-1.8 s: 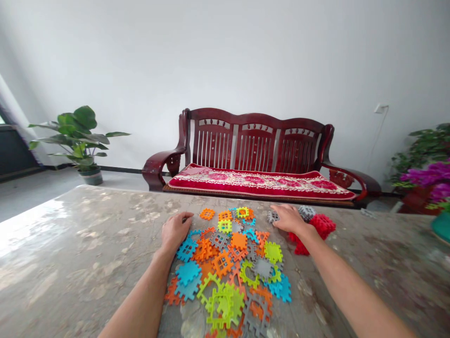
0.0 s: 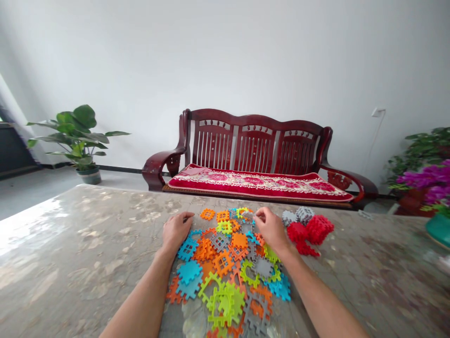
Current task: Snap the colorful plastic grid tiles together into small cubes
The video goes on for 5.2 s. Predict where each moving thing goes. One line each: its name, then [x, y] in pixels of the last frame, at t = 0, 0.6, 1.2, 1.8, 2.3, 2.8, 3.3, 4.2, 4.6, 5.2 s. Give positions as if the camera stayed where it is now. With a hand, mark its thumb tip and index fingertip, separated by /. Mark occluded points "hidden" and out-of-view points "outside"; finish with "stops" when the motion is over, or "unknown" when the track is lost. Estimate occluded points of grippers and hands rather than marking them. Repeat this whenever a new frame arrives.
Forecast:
solid gray tile: [246, 226] [246, 226] [246, 226] [246, 226] [246, 226] [246, 226] [246, 226] [237, 224] [256, 229] [251, 230]
right hand: [256, 217]/[255, 217] [262, 229]/[258, 220] [259, 229]/[255, 218] [260, 232]/[256, 221] [252, 227]/[246, 214] [261, 224]/[256, 219] [240, 226]/[240, 220] [238, 226]/[236, 220] [270, 236]/[258, 226] [265, 233]/[257, 225]

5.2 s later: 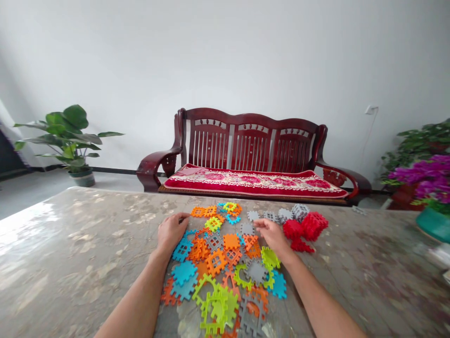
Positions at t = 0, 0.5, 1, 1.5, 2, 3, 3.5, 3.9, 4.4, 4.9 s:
solid blue tile: [277, 284] [277, 284] [277, 284] [277, 284] [277, 284] [280, 294] [277, 296] [277, 307] stops
solid lime green tile: [270, 257] [270, 257] [270, 257] [270, 257] [270, 257] [271, 260] [265, 252] [260, 246] [247, 222] [252, 230]
bunch of lime green tiles: [221, 307] [221, 307] [221, 307] [221, 307] [221, 307] [221, 307] [221, 302] [223, 282] [214, 230] [212, 235]
left hand: [186, 219]/[189, 216] [186, 219]/[189, 217] [187, 219]/[190, 217] [188, 220]/[191, 216] [193, 222]/[195, 216] [211, 306]/[217, 252] [219, 324]/[235, 289] [216, 297]/[231, 275] [216, 242]/[220, 219] outside/[248, 311]
right hand: [261, 231]/[253, 223] [266, 231]/[259, 228] [266, 230]/[262, 228] [263, 233]/[259, 230] [264, 233]/[260, 229] [275, 298]/[263, 244] [266, 285]/[252, 260] [263, 255]/[257, 246] [242, 217]/[243, 211] [256, 277]/[251, 240]

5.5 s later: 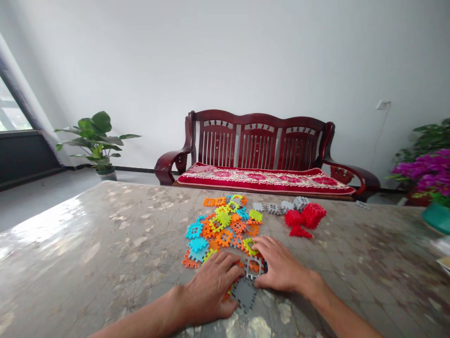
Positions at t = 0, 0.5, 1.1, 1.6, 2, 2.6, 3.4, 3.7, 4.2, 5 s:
solid blue tile: [271, 263] [271, 263] [271, 263] [276, 268] [283, 278] [277, 277] [277, 281] [277, 281] [277, 281] [257, 233]
solid lime green tile: [224, 297] [224, 297] [224, 297] [218, 296] [221, 293] [209, 224] [199, 223] stops
lime green arch frame tile: [210, 255] [210, 255] [210, 255] [210, 255] [210, 255] [210, 255] [202, 246] stops
lime green arch frame tile: [250, 246] [252, 247] [248, 208] [256, 215] stops
gray grid tile: [265, 246] [265, 246] [265, 246] [266, 248] [268, 254] [269, 254] [274, 250] [261, 220] hidden hidden
solid gray tile: [244, 293] [243, 283] [232, 219] [229, 220] stops
solid orange tile: [226, 297] [225, 255] [224, 221] [209, 225] stops
gray arch frame tile: [254, 267] [258, 262] [247, 217] hidden hidden hidden hidden hidden hidden hidden
left hand: [233, 309]/[245, 280] [234, 296]/[237, 271] [230, 225]/[229, 219] [223, 318]/[236, 280] [217, 316]/[233, 289] [217, 247]/[218, 210] [206, 224]/[206, 209] [187, 212]/[186, 211] [189, 213]/[191, 214] [193, 213]/[196, 212]
right hand: [258, 287]/[251, 252] [260, 271]/[253, 249] [241, 222]/[244, 206] [272, 270]/[260, 238] [276, 279]/[269, 256] [275, 282]/[262, 240] [274, 261]/[268, 251] [256, 213]/[255, 210] [277, 278]/[268, 249] [261, 236]/[257, 226]

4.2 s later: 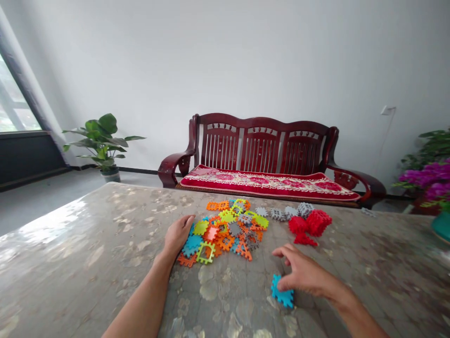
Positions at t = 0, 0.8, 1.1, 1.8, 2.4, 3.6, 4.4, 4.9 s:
solid blue tile: [283, 291] [261, 240] [237, 216] stops
solid lime green tile: [200, 228] [200, 228] [200, 228] [207, 220] stops
gray grid tile: hidden hidden hidden hidden hidden [275, 224] [276, 224] [279, 213]
left hand: [192, 218]/[194, 218] [197, 217]/[200, 216] [200, 227]/[199, 211] [211, 231]/[208, 213] [193, 208]/[194, 208] [196, 213]/[197, 211] stops
right hand: [283, 287]/[273, 256] [265, 243]/[261, 232] [248, 246]/[251, 216] [230, 251]/[236, 224] [260, 226]/[254, 216] [280, 230]/[278, 212] [279, 229]/[278, 215] [280, 214]/[284, 201]

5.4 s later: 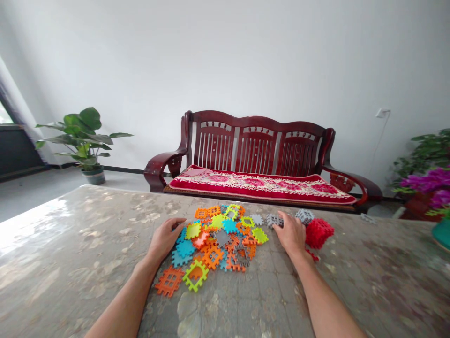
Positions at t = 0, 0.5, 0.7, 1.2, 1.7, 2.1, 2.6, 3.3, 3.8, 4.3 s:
solid lime green tile: [260, 236] [260, 236] [260, 236] [255, 235] [251, 239] stops
right hand: [277, 224]/[279, 213] [274, 223]/[274, 213] [263, 226]/[259, 221] [262, 234]/[253, 232] [258, 232]/[251, 226] [255, 231]/[249, 229] [246, 225]/[243, 217] [237, 208]/[235, 207] [240, 212]/[236, 211] [235, 214]/[231, 211]

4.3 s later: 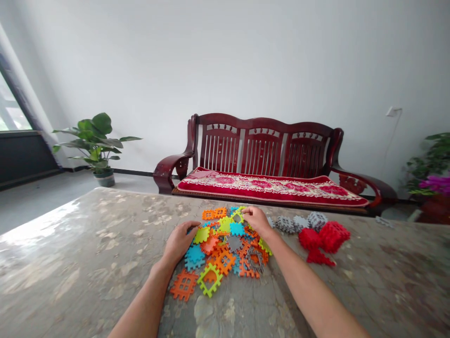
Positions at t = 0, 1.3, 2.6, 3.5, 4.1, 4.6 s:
lime green arch frame tile: [257, 225] [257, 225] [257, 225] [257, 225] [251, 229] [271, 231]
solid lime green tile: [264, 246] [264, 246] [261, 253] [257, 253] [263, 252] [263, 252]
right hand: [245, 216]/[241, 213] [269, 226]/[261, 214] [265, 243]/[258, 238] [258, 238]/[251, 233] [252, 233]/[250, 229] [276, 228]/[271, 224]

